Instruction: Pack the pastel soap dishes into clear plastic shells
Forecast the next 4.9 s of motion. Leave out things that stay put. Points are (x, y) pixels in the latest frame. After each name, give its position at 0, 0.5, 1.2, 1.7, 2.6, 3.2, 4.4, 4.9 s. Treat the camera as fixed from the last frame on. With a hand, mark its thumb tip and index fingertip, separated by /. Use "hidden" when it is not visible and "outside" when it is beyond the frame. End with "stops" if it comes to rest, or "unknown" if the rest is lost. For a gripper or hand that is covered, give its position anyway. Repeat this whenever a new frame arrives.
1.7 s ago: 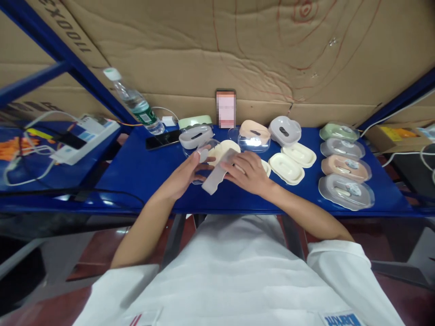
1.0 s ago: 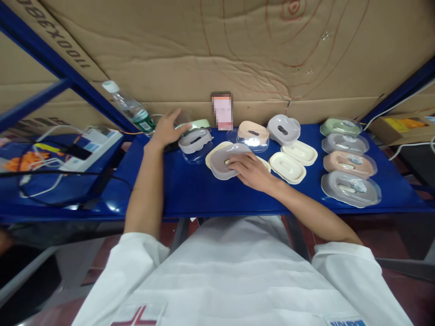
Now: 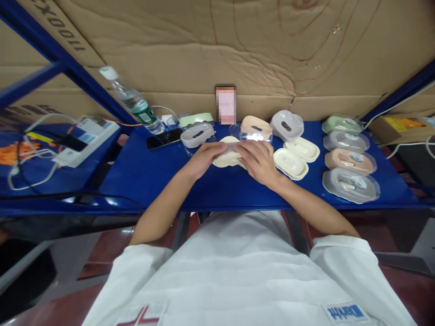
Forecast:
gray scalloped soap dish: (230, 148) (206, 108) (171, 113) (169, 115) (159, 124) stops
cream drain tray: (229, 158) (240, 151) (229, 154) (234, 152) stops
lavender-gray soap dish: (351, 186) (351, 186) (351, 186) (351, 186) (346, 185) (263, 187) (231, 137) (235, 129)
clear plastic shell with sticker: (354, 183) (354, 183) (354, 183) (354, 183) (351, 183) (266, 185) (265, 108) (267, 126)
left hand: (229, 145)/(232, 152) (196, 114)/(202, 117) (171, 115)/(164, 113) (175, 123)/(160, 111) (229, 152)/(234, 143) (260, 211)/(268, 178) (233, 148)/(227, 136) (232, 151)/(225, 127)
right hand: (241, 157)/(231, 147) (245, 156)/(233, 155) (237, 164)/(227, 165) (252, 148)/(245, 148) (343, 196)/(360, 176) (261, 201)/(268, 180) (268, 104)/(270, 96) (248, 141)/(245, 136)

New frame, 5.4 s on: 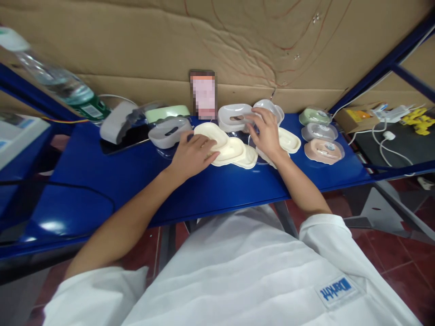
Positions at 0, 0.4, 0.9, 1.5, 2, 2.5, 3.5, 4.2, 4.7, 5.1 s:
cream drain tray: (230, 152) (230, 152) (230, 152) (230, 152) (230, 152) (230, 152) (230, 152) (227, 161) (228, 159) (231, 165)
lavender-gray soap dish: (235, 117) (237, 128) stops
cream drain tray: (210, 135) (202, 130) stops
peach soap dish: (324, 152) (324, 152) (288, 151) (228, 148) (218, 141) (220, 129) (250, 107) stops
clear plastic shell with sticker: (328, 149) (307, 147) (276, 145) (232, 141) (245, 101) (250, 104) hidden hidden hidden hidden
cream drain tray: hidden hidden hidden hidden hidden (217, 144) (202, 123) (211, 114) stops
gray soap dish: (319, 133) (319, 133) (319, 133) (319, 133) (319, 133) (319, 133) (319, 133) (319, 133) (317, 153) (310, 158)
clear plastic shell with sticker: (322, 130) (322, 130) (322, 130) (322, 130) (322, 130) (322, 130) (322, 130) (322, 141) (321, 148) (317, 139)
left hand: (218, 153)/(218, 146) (219, 156)/(228, 142) (234, 173)/(249, 164) (231, 165)/(208, 127) (221, 150)/(198, 122) (220, 154)/(195, 118) (197, 131)/(187, 112) (225, 156)/(225, 146) (229, 182)/(234, 182) (230, 184)/(232, 185)
right hand: (247, 125)/(244, 119) (292, 141)/(293, 125) unknown

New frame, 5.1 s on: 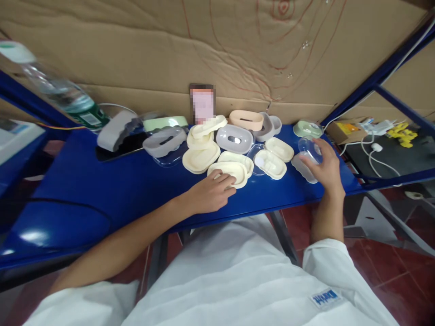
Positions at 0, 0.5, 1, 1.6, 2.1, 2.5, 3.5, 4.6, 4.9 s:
gray soap dish: (304, 168) (305, 167) (306, 166) (234, 166) (213, 135) (244, 100) (253, 112) stops
clear plastic shell with sticker: (309, 151) (247, 112) (235, 116) stops
cream drain tray: hidden hidden (308, 168) (235, 168) (212, 147) (155, 110) (161, 124) (155, 126) (155, 126)
green soap dish: (307, 130) (307, 130) (307, 130) (307, 130) (307, 130) (307, 130) hidden (218, 158) (218, 157)
clear plastic shell with sticker: (311, 128) (311, 128) (311, 128) (311, 128) (311, 128) (311, 128) hidden (227, 100) (242, 103)
left hand: (226, 192)/(227, 193) (229, 192)/(228, 194) (231, 192)/(228, 194) (234, 182)/(221, 144) (210, 152)/(193, 119) (164, 118)/(143, 101) (195, 140)/(183, 126) (213, 157)/(213, 135) (212, 155)/(212, 135)
right hand: (300, 157)/(310, 140) (241, 127)/(239, 102) (303, 174)/(309, 163) (244, 184)/(236, 171) (230, 136)/(222, 133) (256, 105)/(251, 100) unknown

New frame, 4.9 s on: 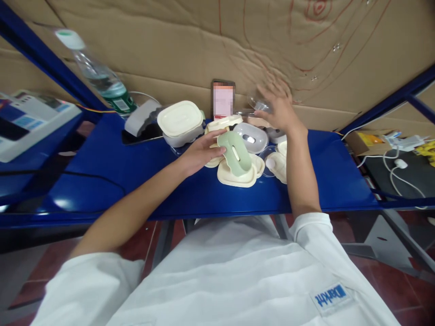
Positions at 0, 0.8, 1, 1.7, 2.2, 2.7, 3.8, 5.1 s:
cream drain tray: (236, 178) (236, 178) (236, 178) (236, 178) (236, 178) (236, 178) (236, 194) (227, 193)
green soap dish: (235, 153) (211, 122) (212, 123) (228, 114) (230, 115) (311, 173) (319, 170) (228, 180)
clear plastic shell with sticker: (262, 103) (270, 106) stops
cream drain tray: (236, 154) (215, 135) (211, 131) (156, 94) stops
left hand: (227, 151)/(229, 132) (202, 122)/(197, 112) (202, 123)/(195, 112) (147, 88)/(132, 81) (161, 103)/(145, 89) (184, 122)/(175, 102) (227, 207)/(232, 198) (214, 199)/(215, 180)
right hand: (254, 113)/(256, 87) (218, 135)/(214, 130) (220, 126)/(216, 130) (233, 111)/(233, 118) (230, 123)/(231, 124) (310, 181)/(308, 176) (316, 183)/(319, 176) (239, 197)/(233, 187)

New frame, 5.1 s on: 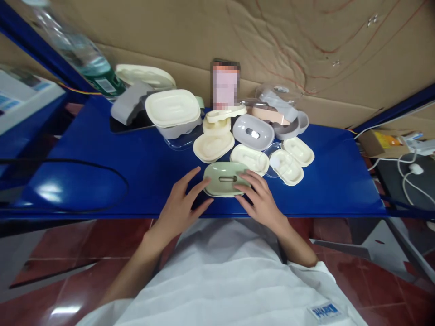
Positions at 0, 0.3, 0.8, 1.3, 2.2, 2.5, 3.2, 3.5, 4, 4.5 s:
cream drain tray: (224, 194) (223, 181) (218, 187) (217, 189) (220, 193) (219, 194) hidden hidden hidden hidden
clear plastic shell with sticker: (277, 161) (277, 161) (277, 161) (279, 162) (283, 164) (237, 183) (219, 189) (219, 190) (217, 191) (219, 199)
green soap dish: (226, 178) (223, 180) (218, 187) (217, 189) (220, 193) (219, 194) (219, 192) (219, 191) (217, 192) (219, 200)
left hand: (209, 199)/(212, 179) (211, 199)/(212, 181) (210, 201)/(207, 190) (212, 204)/(213, 188) (211, 209)/(213, 182) (213, 211)/(207, 179) (214, 209)/(210, 188) (214, 209)/(208, 188) (213, 211)/(203, 192) (211, 218)/(206, 197)
right hand: (237, 198)/(231, 188) (234, 199)/(228, 189) (238, 203)/(231, 193) (269, 184)/(270, 171) (288, 184)/(288, 177) (263, 188)/(262, 178) (235, 209)/(222, 196) (233, 207)/(221, 195) (230, 211)/(219, 197) (228, 219)/(221, 194)

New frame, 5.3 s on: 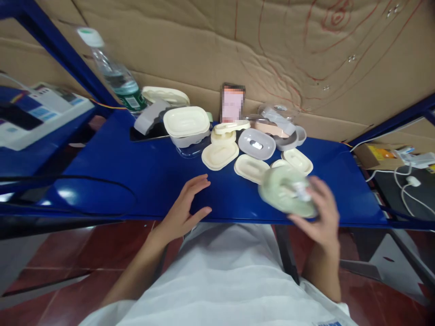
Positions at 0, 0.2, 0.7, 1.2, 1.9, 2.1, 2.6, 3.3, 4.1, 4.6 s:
lavender-gray soap dish: (257, 144) (257, 144) (257, 144) (257, 156) (232, 186) (233, 189) (233, 190) (231, 186) stops
clear plastic shell with sticker: (292, 190) (340, 189) (334, 178) stops
green soap dish: (288, 192) (337, 191) (331, 180) stops
cream drain tray: (251, 168) (251, 168) (251, 168) (236, 188) (232, 190) (232, 190) (232, 190) hidden hidden hidden
clear plastic shell with sticker: hidden hidden hidden hidden (256, 145) (256, 145) (253, 151) (231, 183) stops
left hand: (210, 207)/(212, 184) (217, 199)/(219, 178) (227, 192)/(235, 177) (224, 203)/(228, 198) (222, 203)/(227, 193) (222, 204)/(227, 195) (221, 203)/(227, 195) (219, 198)/(227, 180) (219, 198)/(224, 176) (218, 197)/(227, 180)
right hand: (288, 213)/(302, 190) (329, 200)/(352, 189) (298, 188)/(302, 172) (256, 181)/(251, 166) (240, 209)/(232, 198) (260, 179)/(255, 164) (254, 168)/(260, 147) (240, 200)/(235, 181) stops

